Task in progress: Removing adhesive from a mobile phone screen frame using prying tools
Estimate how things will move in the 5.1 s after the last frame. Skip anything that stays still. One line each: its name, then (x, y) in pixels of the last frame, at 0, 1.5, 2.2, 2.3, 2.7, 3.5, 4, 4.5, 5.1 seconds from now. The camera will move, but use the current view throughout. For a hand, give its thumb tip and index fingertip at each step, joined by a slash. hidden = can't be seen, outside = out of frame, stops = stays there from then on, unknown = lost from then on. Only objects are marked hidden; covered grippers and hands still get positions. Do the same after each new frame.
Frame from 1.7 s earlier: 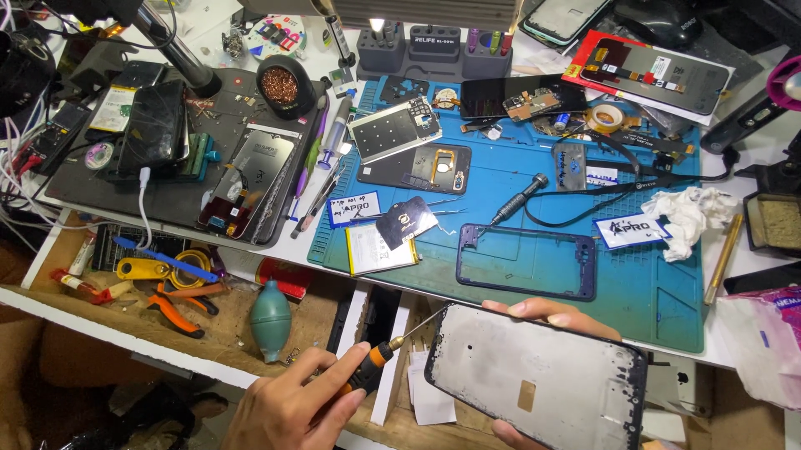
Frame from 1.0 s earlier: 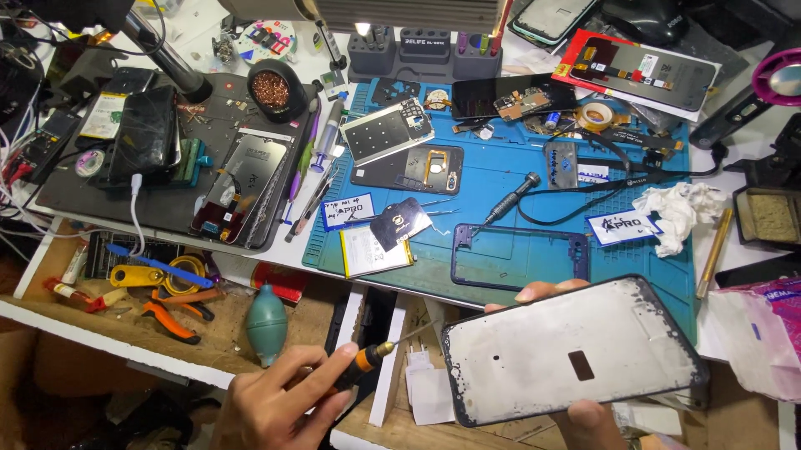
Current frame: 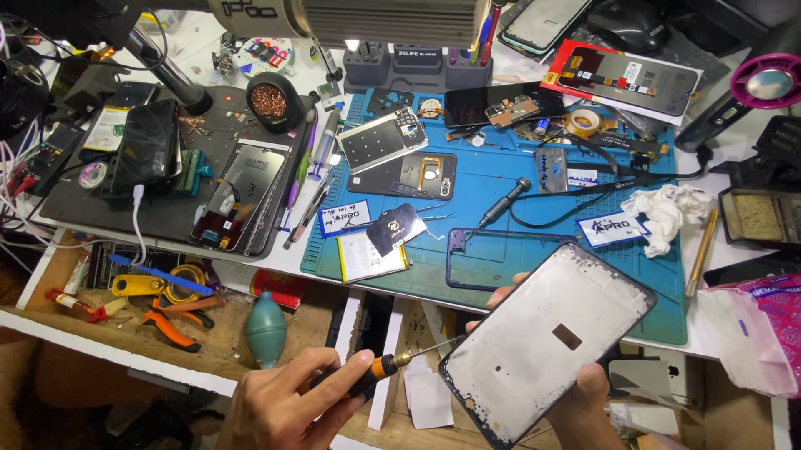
silver phone screen frame with black rim: (547, 345) (513, 362) (501, 358) (499, 359) (492, 360) (466, 353) (471, 342) stops
orange and black electric glue remover tool: (363, 378) (389, 349) (402, 358) (403, 356) (407, 353) (386, 359) (401, 349) (412, 354) (412, 348)
left hand: (359, 391)/(364, 352) (390, 360)/(394, 320) (401, 376)/(405, 326) (402, 375)/(407, 324) (405, 372)/(408, 318) (392, 370)/(393, 330) (406, 352)/(416, 312) (415, 359)/(421, 320) (414, 354)/(422, 315)
right hand: (584, 373)/(522, 280) (556, 402)/(485, 300) (524, 387)/(475, 311) (516, 390)/(471, 315) (503, 395)/(468, 314) (473, 365)/(443, 323) (488, 337)/(451, 292) (487, 337)/(453, 292) (481, 347)/(453, 296)

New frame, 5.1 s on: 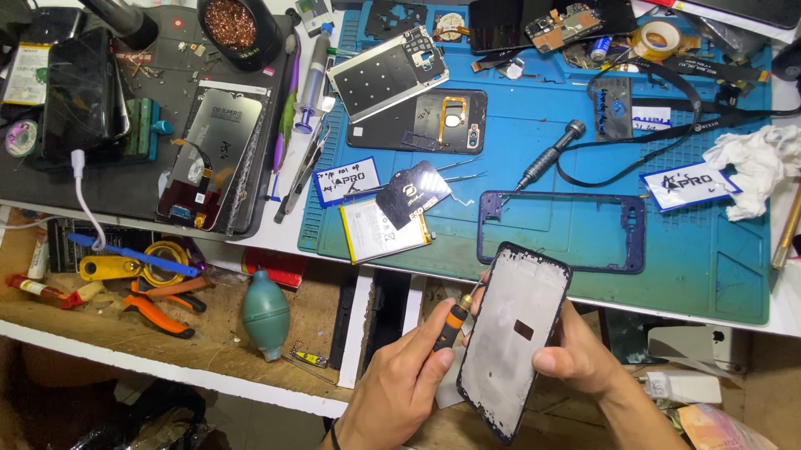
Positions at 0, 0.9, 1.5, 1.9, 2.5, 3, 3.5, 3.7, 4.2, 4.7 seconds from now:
silver phone screen frame with black rim: (513, 340) (535, 358) (541, 370) (542, 374) (551, 378) (557, 375) (550, 370) (548, 377) (552, 370) (549, 376)
orange and black electric glue remover tool: (441, 342) (434, 348) (438, 354) (440, 354) (433, 351) (436, 356) (434, 359) (435, 354) (447, 379) (445, 371)
left hand: (445, 351)/(450, 300) (438, 357)/(436, 301) (445, 364)/(442, 308) (447, 364)/(445, 309) (439, 362)/(436, 307) (442, 365)/(439, 311) (441, 371)/(437, 314) (441, 364)/(438, 308) (452, 393)/(453, 329) (449, 385)/(449, 325)
right hand: (538, 355)/(486, 276) (580, 370)/(494, 289) (593, 377)/(490, 301) (596, 384)/(490, 306) (611, 381)/(488, 315) (616, 376)/(488, 320) (610, 376)/(489, 309) (608, 384)/(486, 317) (614, 388)/(495, 300) (610, 401)/(493, 306)

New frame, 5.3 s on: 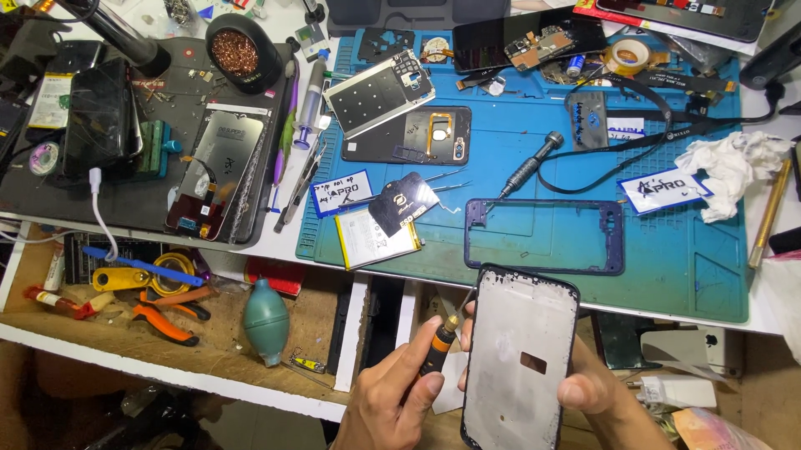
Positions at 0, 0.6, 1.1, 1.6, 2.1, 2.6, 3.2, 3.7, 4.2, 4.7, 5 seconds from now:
silver phone screen frame with black rim: (519, 365) (521, 362) (524, 358) (520, 361) (518, 365) (526, 359) (536, 350) (543, 342) (538, 345) (526, 355) (590, 326)
orange and black electric glue remover tool: (431, 364) (433, 367) (433, 374) (433, 369) (432, 364) (435, 375) (434, 378) (433, 387) (433, 383) (430, 375) (346, 406)
left hand: (432, 375)/(435, 321) (435, 379)/(438, 325) (436, 387)/(440, 329) (436, 382)/(439, 326) (435, 378)/(437, 320) (437, 387)/(441, 329) (434, 393)/(437, 333) (435, 402)/(435, 347) (434, 396)/(436, 339) (432, 383)/(435, 326) (379, 382)/(375, 328)
right hand: (567, 384)/(472, 305) (565, 382)/(476, 302) (564, 385)/(480, 295) (559, 394)/(476, 309) (557, 398)/(477, 306) (563, 388)/(487, 291) (580, 377)/(499, 283) (595, 364)/(506, 274) (586, 374)/(502, 276) (582, 377)/(501, 283) (632, 363)/(553, 254)

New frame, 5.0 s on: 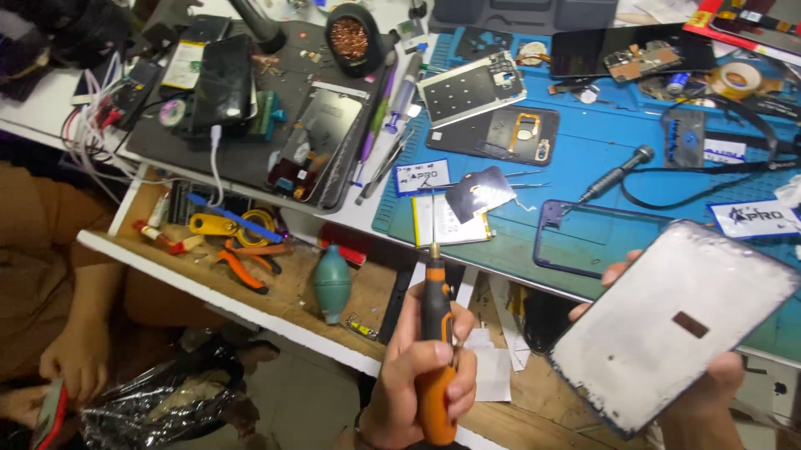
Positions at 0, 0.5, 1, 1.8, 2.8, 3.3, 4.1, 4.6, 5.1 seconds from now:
silver phone screen frame with black rim: (673, 328) (766, 299) outside outside outside (783, 331) outside (790, 300) (795, 302)
orange and black electric glue remover tool: (436, 350) (469, 386) (317, 341) (318, 284) (308, 306) stops
black metal tweezers: (382, 169) (382, 169) (382, 169) (382, 169) (361, 165) (339, 161) (560, 287) (559, 305) (561, 302)
left hand: (451, 345)/(448, 300) outside/(466, 325) (295, 437)/(301, 299) (317, 269)/(330, 226) (380, 171)/(370, 166) (374, 213)/(356, 202) (564, 301)/(571, 297) (572, 309)/(556, 323) (572, 309)/(559, 324)
right hand: (721, 362)/(638, 258) outside/(772, 233) outside outside outside/(771, 240) outside/(735, 242) outside outside/(786, 237) outside/(779, 236)

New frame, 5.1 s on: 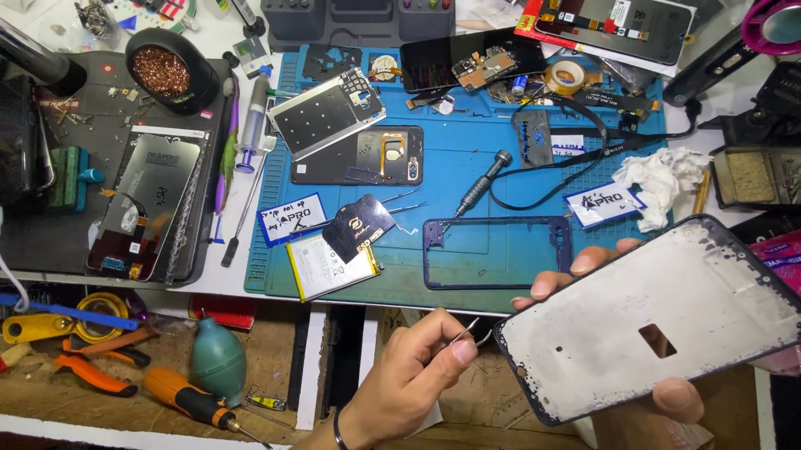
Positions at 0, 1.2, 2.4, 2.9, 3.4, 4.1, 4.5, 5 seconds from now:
silver phone screen frame with black rim: (648, 320) (630, 324) (637, 341) (637, 340) (637, 337) (599, 330) (628, 330) (623, 345)
black metal tweezers: (459, 336) (462, 338) (462, 338) (459, 340) (461, 351) (449, 350) (417, 342) (459, 367)
left hand: (469, 346)/(461, 362) (467, 345)/(455, 365) (469, 344)/(456, 370) (466, 347)/(454, 376) (468, 359)/(455, 385) (452, 360)/(443, 373) (425, 356)/(420, 368) (462, 377)/(454, 390)
right hand: (671, 380)/(624, 247) (660, 380)/(599, 251) (624, 425)/(604, 274) (640, 426)/(584, 274) (667, 393)/(587, 254) (639, 363)/(549, 254) (679, 371)/(582, 252) (682, 383)/(578, 262)

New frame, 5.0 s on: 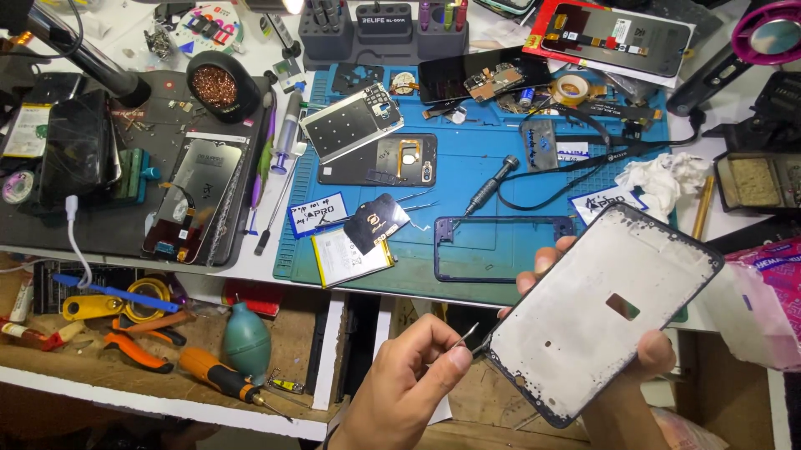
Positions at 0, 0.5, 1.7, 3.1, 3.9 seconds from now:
silver phone screen frame with black rim: (603, 314) (607, 319) (576, 333) (537, 346) (522, 343)
black metal tweezers: (462, 345) (466, 342) (476, 323) (474, 290) (463, 280)
left hand: (463, 351)/(456, 366) (469, 348)/(460, 364) (477, 328)/(463, 342) (475, 293)/(463, 312) (464, 280)/(456, 302)
right hand: (649, 342)/(568, 245) (652, 351)/(568, 250) (619, 357)/(532, 261) (579, 361)/(489, 278) (551, 347)/(468, 291)

